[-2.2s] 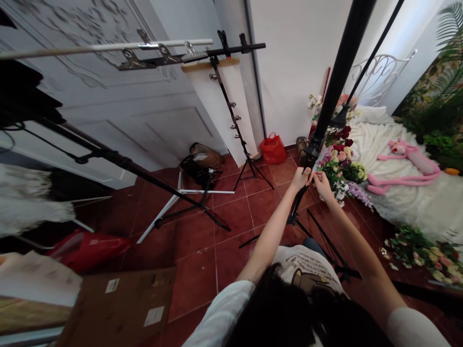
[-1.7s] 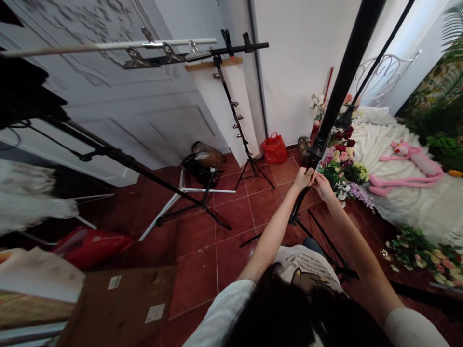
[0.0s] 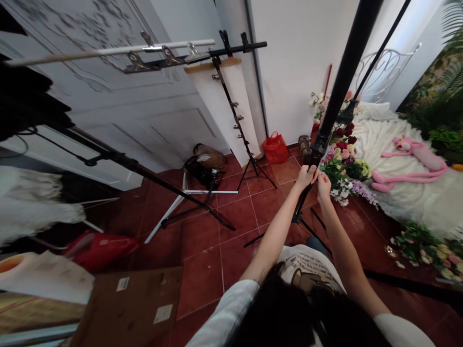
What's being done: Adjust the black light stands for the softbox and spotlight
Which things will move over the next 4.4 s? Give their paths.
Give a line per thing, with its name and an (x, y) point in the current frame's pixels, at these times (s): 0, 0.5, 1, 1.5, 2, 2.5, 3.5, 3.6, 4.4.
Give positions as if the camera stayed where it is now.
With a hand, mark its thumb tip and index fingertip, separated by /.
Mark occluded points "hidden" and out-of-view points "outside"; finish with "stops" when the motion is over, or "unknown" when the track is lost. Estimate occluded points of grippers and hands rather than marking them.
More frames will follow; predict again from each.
black softbox light stand: (320, 143) (321, 142) (314, 146) (297, 144) stops
black light stand with spotlight: (427, 292) (427, 292) (427, 292) (427, 292) outside outside outside outside hidden
left hand: (314, 165)/(314, 180) (314, 165)/(314, 180) (310, 182)/(305, 180) (395, 231)/(392, 223) outside outside outside outside outside
right hand: (319, 170)/(321, 181) (317, 169)/(322, 181) (364, 229)/(365, 237) (450, 310)/(437, 302) outside/(448, 322) outside/(462, 321) outside outside outside

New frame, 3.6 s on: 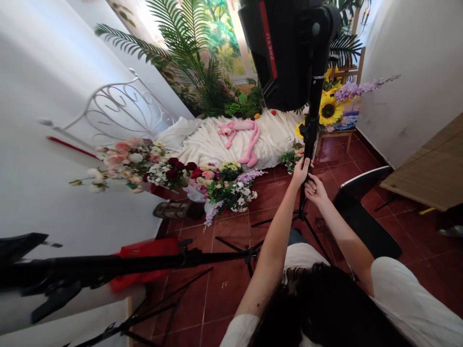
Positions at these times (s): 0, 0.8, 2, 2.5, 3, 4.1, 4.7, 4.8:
black light stand with spotlight: (310, 133) (313, 136) (310, 148) (310, 152) stops
right hand: (306, 172)/(315, 183) (297, 135)/(314, 113) (297, 152)/(302, 152) (298, 158)/(306, 151) (313, 179)/(319, 182) (311, 181)/(315, 181) (310, 178)/(315, 182) (310, 177)/(315, 186)

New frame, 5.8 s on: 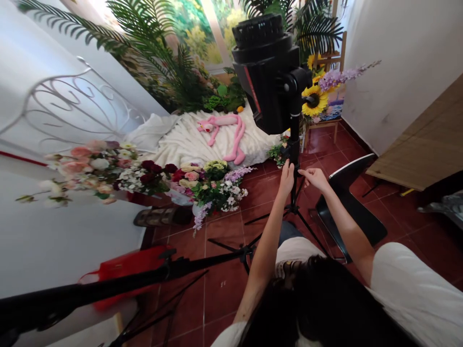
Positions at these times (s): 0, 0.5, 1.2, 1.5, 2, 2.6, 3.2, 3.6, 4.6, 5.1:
black softbox light stand: (87, 293) (87, 293) (87, 293) (34, 289) (71, 263) (68, 268) (71, 265) (75, 264) (57, 274) (28, 300)
black light stand with spotlight: (294, 149) (296, 152) (292, 172) stops
left hand: (294, 164)/(292, 159) (239, 240)/(246, 240) (107, 304)/(132, 271) (119, 291)/(149, 262) unknown
right hand: (296, 169)/(305, 179) (293, 178)/(299, 180) (202, 238)/(205, 233) (167, 250)/(166, 242) (165, 251)/(167, 250) (180, 243)/(166, 251) (169, 250)/(167, 250) (170, 250)/(164, 254) (184, 260)/(166, 248) (10, 339)/(7, 296)

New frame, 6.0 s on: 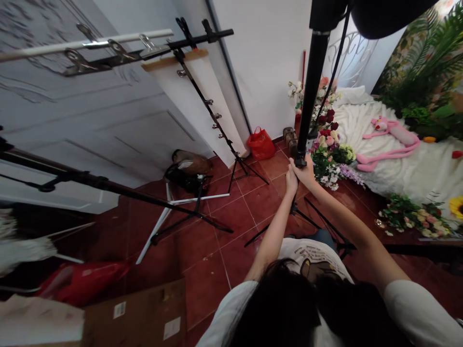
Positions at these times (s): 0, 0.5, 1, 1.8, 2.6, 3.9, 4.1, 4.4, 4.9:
left hand: (290, 163)/(299, 166) (291, 165)/(298, 167) (289, 165)/(299, 167) (290, 167)/(299, 169) (290, 165)/(299, 167) (289, 167)/(298, 167) (293, 181)/(293, 176) (318, 194)/(313, 189) (437, 224)/(445, 225)
right hand: (292, 160)/(295, 157) (295, 169)/(298, 161) (303, 179)/(302, 165) (302, 161)/(302, 160) (310, 162)/(298, 168) (304, 159)/(310, 169) (316, 169)/(317, 175) (362, 193)/(359, 196) (411, 246)/(403, 240)

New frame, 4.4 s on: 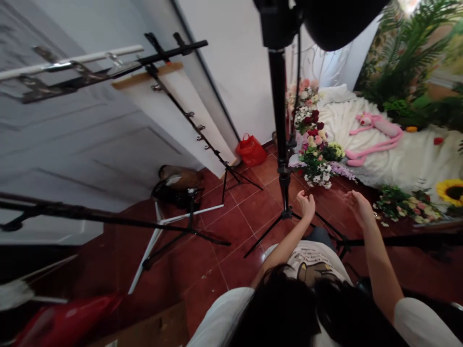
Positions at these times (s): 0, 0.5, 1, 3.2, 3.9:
black light stand with spotlight: (427, 242) (427, 242) outside outside outside
left hand: (310, 196)/(305, 191) (425, 214)/(433, 213) outside/(455, 246) (462, 242)/(455, 238) outside/(459, 241)
right hand: (351, 191)/(350, 194) (404, 239)/(396, 233) (445, 265)/(431, 264) unknown

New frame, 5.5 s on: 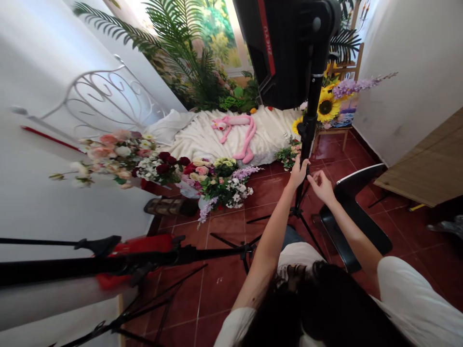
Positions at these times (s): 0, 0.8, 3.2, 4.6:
black softbox light stand: (130, 263) (130, 263) (110, 256) (122, 248)
black light stand with spotlight: (309, 130) (308, 131) (294, 178) (294, 178)
right hand: (308, 176)/(315, 180) (304, 176)/(312, 183) (218, 233)/(236, 232) (167, 240)/(180, 235)

